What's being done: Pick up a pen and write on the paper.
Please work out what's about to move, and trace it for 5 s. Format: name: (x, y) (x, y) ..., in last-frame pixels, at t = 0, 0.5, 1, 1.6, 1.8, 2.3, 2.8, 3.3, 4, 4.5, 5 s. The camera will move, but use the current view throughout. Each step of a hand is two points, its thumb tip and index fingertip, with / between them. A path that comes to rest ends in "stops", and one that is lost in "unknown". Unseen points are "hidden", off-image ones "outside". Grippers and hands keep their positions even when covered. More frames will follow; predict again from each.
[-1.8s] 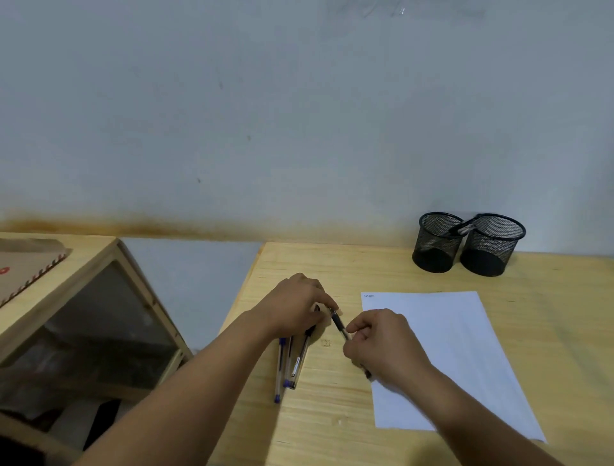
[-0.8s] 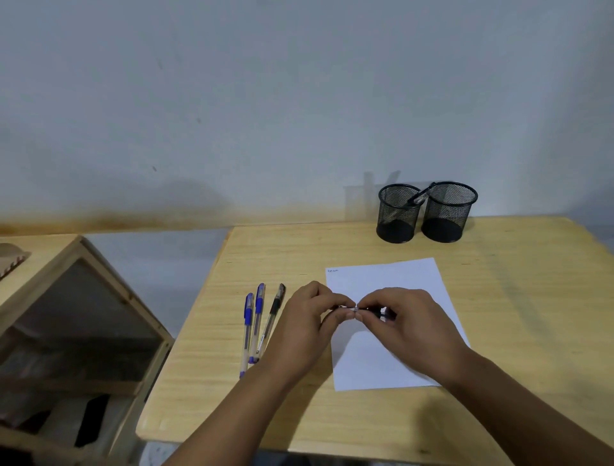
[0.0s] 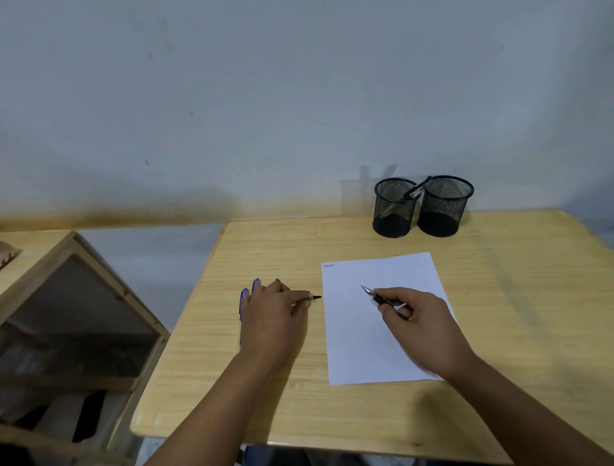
black gel pen: (388, 306) (390, 322) (385, 302) (367, 244) (366, 249) (366, 249) (368, 249) (379, 243) (444, 273) (468, 290) (487, 318)
clear pen cap with black clip: (311, 298) (299, 287) (299, 287) (299, 287) (299, 287) (299, 287) (299, 287) (299, 287) (299, 288) (355, 285) (421, 318)
left hand: (306, 298)/(310, 295) (317, 308)/(314, 285) (346, 333)/(340, 312) (346, 335)/(340, 311) (346, 336)/(338, 311) (346, 337)/(338, 313) (346, 336)/(338, 312) (346, 333)/(335, 304) (303, 285)/(299, 286) (350, 288)/(353, 278) (406, 315)/(413, 311)
right hand: (387, 306)/(372, 296) (378, 309)/(372, 301) (374, 296)/(370, 279) (345, 251)/(349, 251) (344, 255)/(347, 257) (344, 255)/(347, 258) (346, 255)/(349, 257) (353, 247)/(354, 250) (411, 278)/(412, 277) (429, 296)/(436, 289) (449, 323)/(455, 315)

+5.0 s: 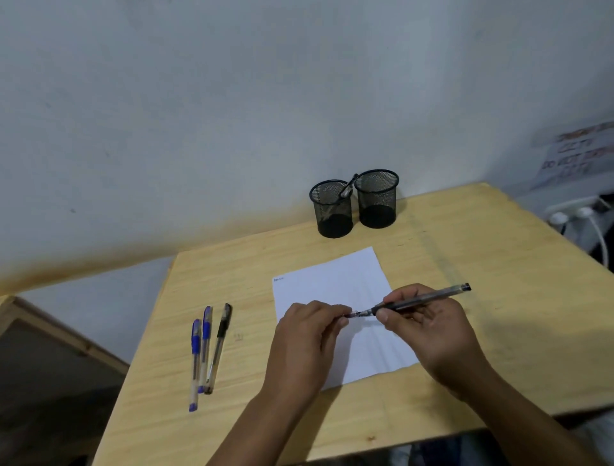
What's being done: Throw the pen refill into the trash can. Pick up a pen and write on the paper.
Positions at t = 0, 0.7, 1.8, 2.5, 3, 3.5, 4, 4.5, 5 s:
black gel pen: (413, 302) (485, 318) outside outside hidden hidden hidden hidden hidden
clear pen cap with black clip: (357, 314) (423, 319) outside hidden hidden hidden hidden hidden hidden
black gel pen with clear barrel: (218, 348) (218, 348) (218, 348) (218, 348) (218, 348) (218, 348) (218, 348) (220, 354) (249, 318)
clear pen cap with black clip: (226, 313) (226, 313) (226, 313) (226, 313) (226, 313) (226, 313) (228, 315) (229, 317) (234, 300)
left hand: (342, 315)/(350, 309) (416, 316)/(422, 315) outside outside outside (445, 298)/(443, 262) (226, 315)/(243, 300) (210, 313)/(234, 305) (224, 297)/(232, 290)
right hand: (380, 314)/(385, 305) (438, 323)/(443, 316) outside outside outside (515, 310)/(503, 297) (269, 336)/(263, 334) (208, 355)/(206, 355) (252, 328)/(244, 322)

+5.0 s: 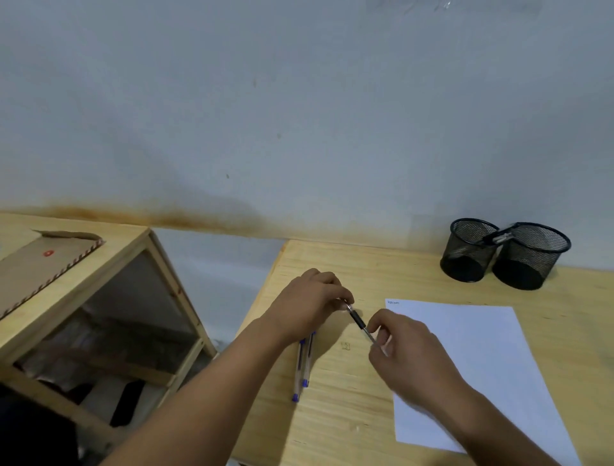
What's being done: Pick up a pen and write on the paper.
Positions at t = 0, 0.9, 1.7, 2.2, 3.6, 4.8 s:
black gel pen with clear barrel: (367, 332) (452, 343) (458, 348) (442, 327) (455, 330) (445, 287)
clear pen cap with black clip: (347, 306) (414, 335) (418, 336) (409, 318) (367, 300) (361, 303)
left hand: (346, 302)/(353, 297) (406, 321)/(413, 320) (409, 325)/(423, 325) (406, 312)/(417, 309) (370, 295)/(366, 295) (405, 343)/(401, 330)
right hand: (373, 345)/(367, 336) (419, 330)/(418, 332) (427, 332)/(428, 335) (419, 318)/(424, 321) (436, 310)/(433, 298) (415, 293)/(415, 288)

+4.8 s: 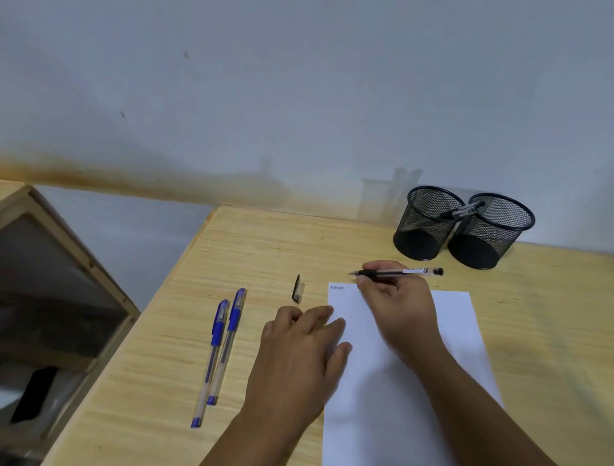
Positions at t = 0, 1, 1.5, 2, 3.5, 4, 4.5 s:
black gel pen with clear barrel: (397, 273) (391, 275) (393, 274) (395, 273) (400, 273) (427, 276) (451, 306)
left hand: (345, 341)/(343, 321) (344, 342)/(340, 323) (344, 340)/(340, 320) (345, 340)/(341, 319) (345, 341)/(340, 322) (348, 337)/(343, 310) (304, 285)/(296, 297)
right hand: (362, 277)/(362, 271) (359, 279)/(364, 284) (359, 279)/(365, 284) (360, 280)/(366, 283) (365, 278)/(370, 282) (386, 275)/(386, 277) (402, 305)/(404, 308)

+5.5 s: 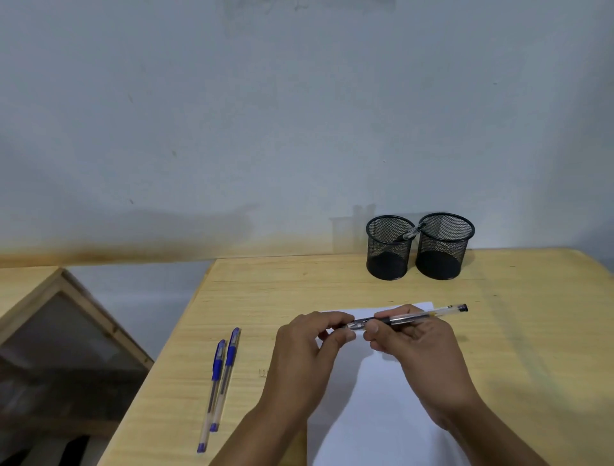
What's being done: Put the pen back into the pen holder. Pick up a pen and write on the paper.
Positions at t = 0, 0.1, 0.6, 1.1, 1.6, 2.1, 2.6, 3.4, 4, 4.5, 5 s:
black gel pen with clear barrel: (408, 317) (412, 318) (416, 299) (425, 224) (412, 227) (403, 236) stops
clear pen cap with black clip: (355, 325) (359, 323) (370, 306) hidden hidden hidden hidden hidden hidden hidden hidden
blue gel pen: (225, 379) (225, 379) (225, 379) (225, 379) (225, 379) (225, 379) (225, 379) (236, 380) (299, 352) (335, 345) (339, 349)
clear pen cap with blue clip: (234, 338) (234, 338) (234, 338) (234, 338) (234, 338) (234, 338) (233, 340) (232, 342) (273, 336) (307, 336) (311, 337)
left hand: (348, 329)/(356, 319) (350, 326)/(358, 317) (364, 313)/(367, 302) (380, 275)/(367, 256) (399, 254)/(376, 230) (384, 258)/(361, 233) (248, 309)/(261, 306) (224, 337)/(242, 336) (272, 337)/(281, 328) (307, 335)/(314, 331) (313, 335)/(321, 330)
right hand: (369, 324)/(372, 321) (372, 323)/(373, 321) (382, 302)/(379, 296) (439, 247)/(435, 240) (416, 228)/(415, 225) (411, 224)/(416, 204) (296, 329)/(297, 331) (226, 378)/(233, 372) (313, 354)/(300, 355) (311, 339)/(312, 340) (317, 340)/(327, 344)

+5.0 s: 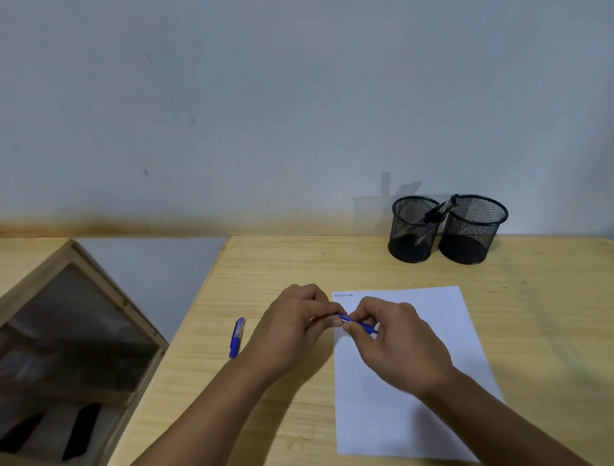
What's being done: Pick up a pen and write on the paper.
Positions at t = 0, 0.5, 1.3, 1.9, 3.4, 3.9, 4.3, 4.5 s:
blue gel pen: (369, 330) (401, 330) (410, 318) (401, 268) (397, 279) stops
clear pen cap with blue clip: (340, 316) (307, 302) (289, 302) stops
left hand: (341, 314)/(349, 310) (305, 303)/(309, 298) (351, 344)/(340, 312) (356, 358)/(344, 329) (356, 353)/(339, 305) stops
right hand: (346, 320)/(355, 324) (394, 317)/(382, 302) (383, 318)/(382, 298) (367, 278)/(374, 273) (364, 284)/(374, 286) stops

